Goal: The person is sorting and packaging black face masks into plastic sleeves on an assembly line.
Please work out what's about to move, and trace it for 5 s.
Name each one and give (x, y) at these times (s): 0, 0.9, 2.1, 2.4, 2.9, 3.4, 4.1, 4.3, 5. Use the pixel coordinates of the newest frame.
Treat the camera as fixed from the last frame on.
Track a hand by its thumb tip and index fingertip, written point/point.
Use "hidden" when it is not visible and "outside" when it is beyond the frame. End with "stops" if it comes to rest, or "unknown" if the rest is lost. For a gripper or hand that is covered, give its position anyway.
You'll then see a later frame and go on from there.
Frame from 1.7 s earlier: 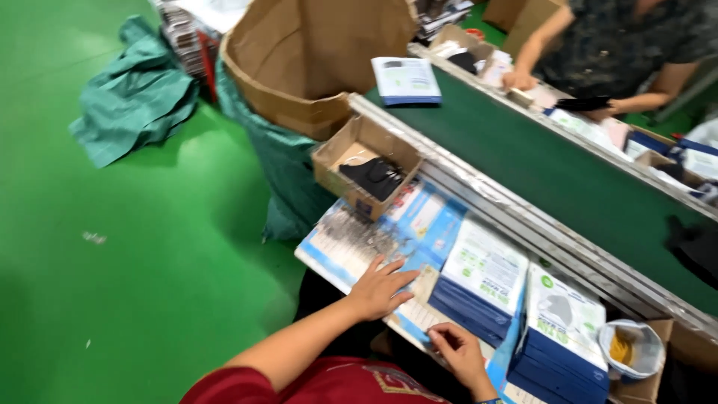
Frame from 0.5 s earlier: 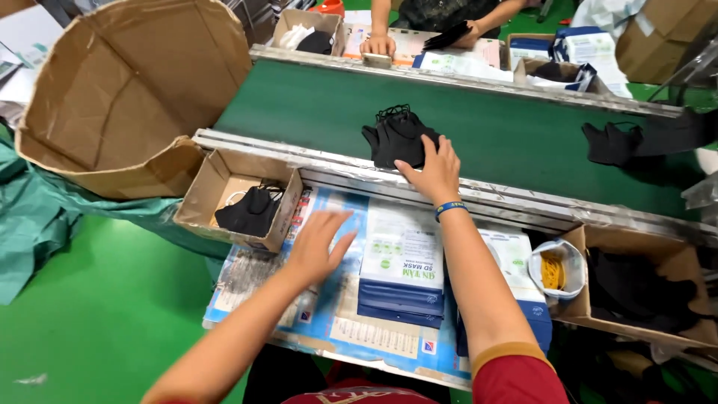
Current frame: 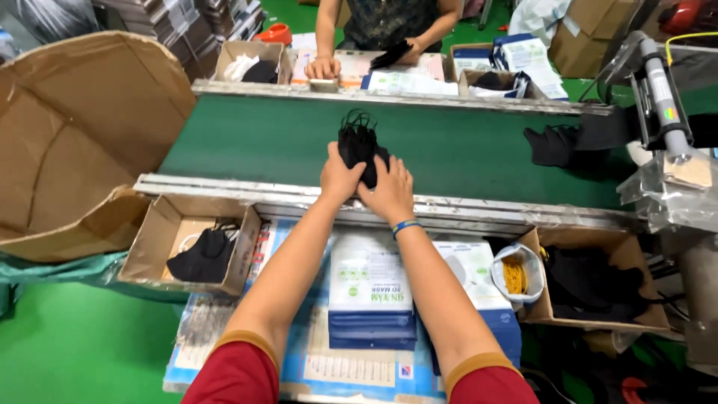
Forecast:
stack of black face masks: (360, 151) (245, 376) outside outside outside outside outside outside outside
white and blue plastic mask sleeve: (370, 278) (370, 278) (370, 278) (370, 278) (366, 283) (380, 279) (381, 307) (378, 306) (371, 307)
left hand: (363, 164)/(338, 148) (264, 366)/(253, 325) (338, 402)/(339, 367) outside/(371, 381) outside/(378, 379) outside/(380, 382) outside/(354, 390) stops
right hand: (358, 186)/(379, 156) (280, 354)/(262, 328) (378, 337)/(371, 324) (380, 337)/(374, 320) (376, 333)/(373, 327) (373, 317)/(379, 316) (362, 333)/(368, 337) (368, 334)/(373, 335) (361, 350)/(361, 340)

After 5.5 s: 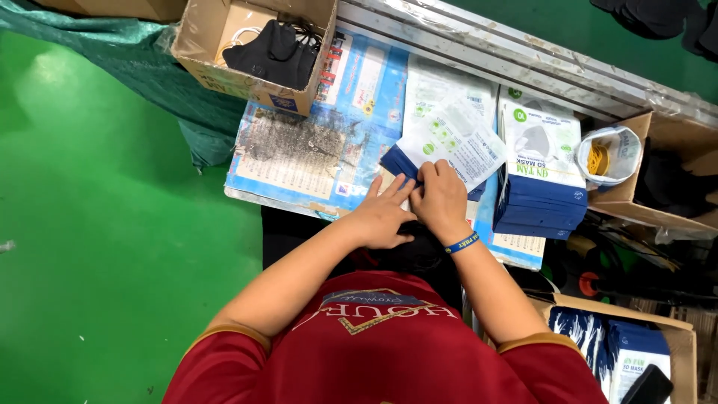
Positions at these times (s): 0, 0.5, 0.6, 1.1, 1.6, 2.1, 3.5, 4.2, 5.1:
stack of black face masks: (411, 249) (413, 250) (412, 249) (406, 250) (399, 194) (383, 188) (397, 195) (407, 206) (396, 196)
white and blue plastic mask sleeve: (447, 149) (445, 157) (452, 155) (452, 153) (440, 160) (458, 185) (461, 183) (464, 187) (461, 196)
left hand: (409, 242)/(413, 223) (409, 243)/(416, 222) (409, 243)/(415, 222) (406, 242)/(416, 221) (393, 192)/(404, 173) (393, 175)/(393, 165) (407, 180)/(411, 171) (400, 199)/(415, 182) (402, 186)/(405, 181)
right hand: (422, 188)/(424, 179) (425, 188)/(431, 189) (424, 195)/(430, 195) (418, 184)/(425, 168) (444, 173)/(434, 164) (401, 192)/(408, 161) (419, 186)/(424, 159) (444, 179)/(435, 171) (420, 194)/(418, 173)

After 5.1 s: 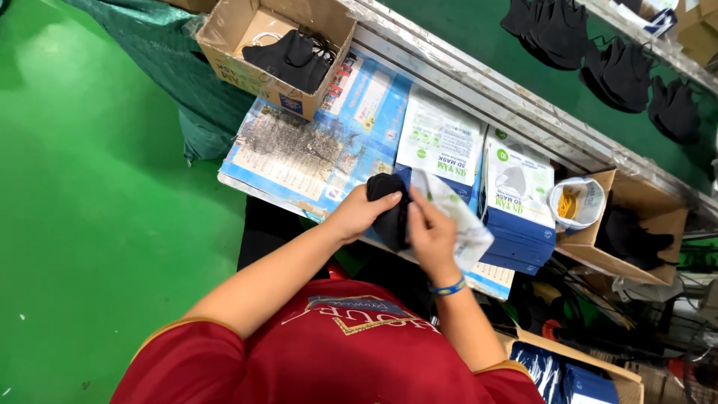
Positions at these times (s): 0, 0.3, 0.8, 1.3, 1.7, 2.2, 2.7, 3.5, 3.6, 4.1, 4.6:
stack of black face masks: (388, 209) (334, 184) (327, 204) (314, 193) (330, 189) hidden hidden hidden hidden hidden hidden
white and blue plastic mask sleeve: (449, 215) (419, 190) (375, 164) (376, 174) (395, 183) (385, 256) (385, 234) (437, 225) (440, 219) outside outside
stack of black face masks: (616, 74) (616, 74) (616, 74) (616, 74) (616, 74) (616, 74) (616, 74) (616, 74) (616, 74) (616, 74) outside
left hand: (395, 199)/(398, 196) (325, 183)/(334, 171) (314, 203)/(315, 180) (324, 188)/(327, 184) (343, 201)/(352, 190) (366, 282)/(362, 280) (372, 238)/(369, 220) (437, 208)/(438, 180) (443, 205)/(444, 187) outside (506, 18)/outside
right hand: (411, 209)/(412, 189) (404, 201)/(396, 189) (346, 177)/(345, 186) (329, 199)/(325, 176) (343, 210)/(340, 184) (364, 264)/(362, 226) (394, 221)/(391, 216) (478, 212)/(481, 210) (470, 209)/(474, 209) (543, 46)/(561, 39) (516, 32)/(528, 21)

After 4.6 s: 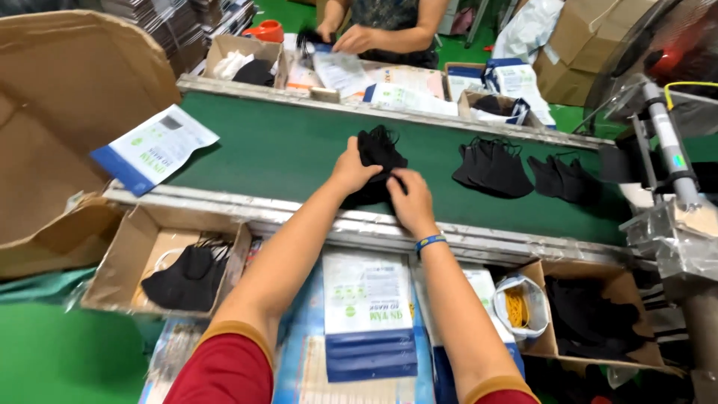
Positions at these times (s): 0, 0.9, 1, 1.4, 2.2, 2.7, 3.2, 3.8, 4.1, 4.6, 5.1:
stack of black face masks: (376, 163) (260, 388) (258, 399) outside outside outside outside hidden hidden hidden hidden
white and blue plastic mask sleeve: (368, 303) (368, 303) (368, 303) (368, 303) (361, 312) (363, 373) (320, 398) outside outside outside outside
left hand: (382, 168)/(356, 143) (274, 403)/(248, 347) (262, 383)/(250, 348) outside outside (299, 392)/(312, 360) outside/(320, 381) outside outside outside outside
right hand: (392, 181)/(401, 167) (285, 377)/(285, 347) (282, 380)/(284, 350) outside (353, 354)/(343, 343) (344, 359)/(337, 346) outside outside outside outside outside

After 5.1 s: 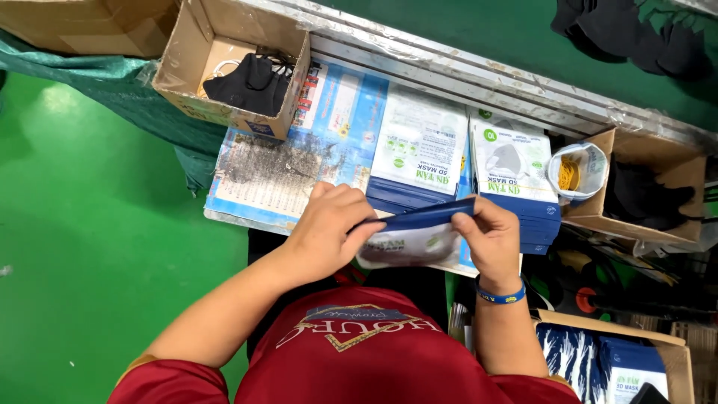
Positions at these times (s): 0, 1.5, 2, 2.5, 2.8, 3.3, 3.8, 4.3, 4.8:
white and blue plastic mask sleeve: (413, 233) outside outside outside hidden hidden hidden hidden hidden
stack of black face masks: (597, 25) outside outside (325, 183) (330, 199) (338, 201) (357, 220) (401, 244) (403, 258)
left hand: (381, 233)/(374, 223) (405, 23)/(389, 4) (453, 18)/outside (331, 192)/(314, 135) (337, 201)/(322, 153) (334, 197)/(329, 167) (347, 231)/(350, 200) (386, 239)/(394, 196) (397, 246)/(404, 229)
right hand: (450, 218)/(451, 218) (495, 4)/outside (502, 3)/outside (345, 188)/(335, 140) (355, 191)/(344, 161) (357, 189)/(337, 158) (361, 240)/(360, 210) (422, 200)/(419, 186) (423, 181)/(423, 171)

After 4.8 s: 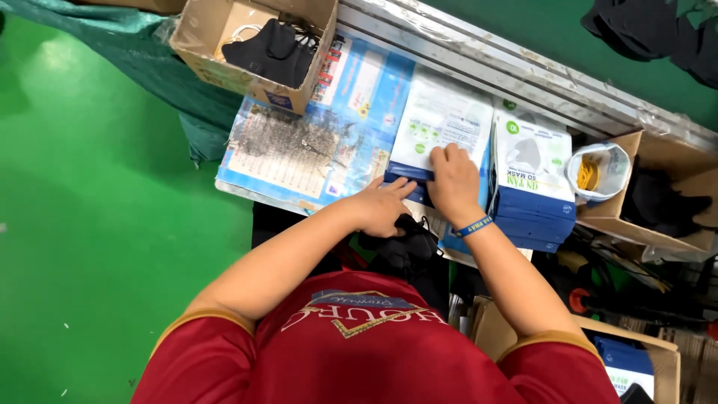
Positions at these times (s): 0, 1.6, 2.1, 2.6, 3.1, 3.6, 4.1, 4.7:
white and blue plastic mask sleeve: (441, 129) hidden (361, 229) (395, 235) outside outside hidden hidden
stack of black face masks: hidden hidden hidden hidden outside outside (683, 20) outside

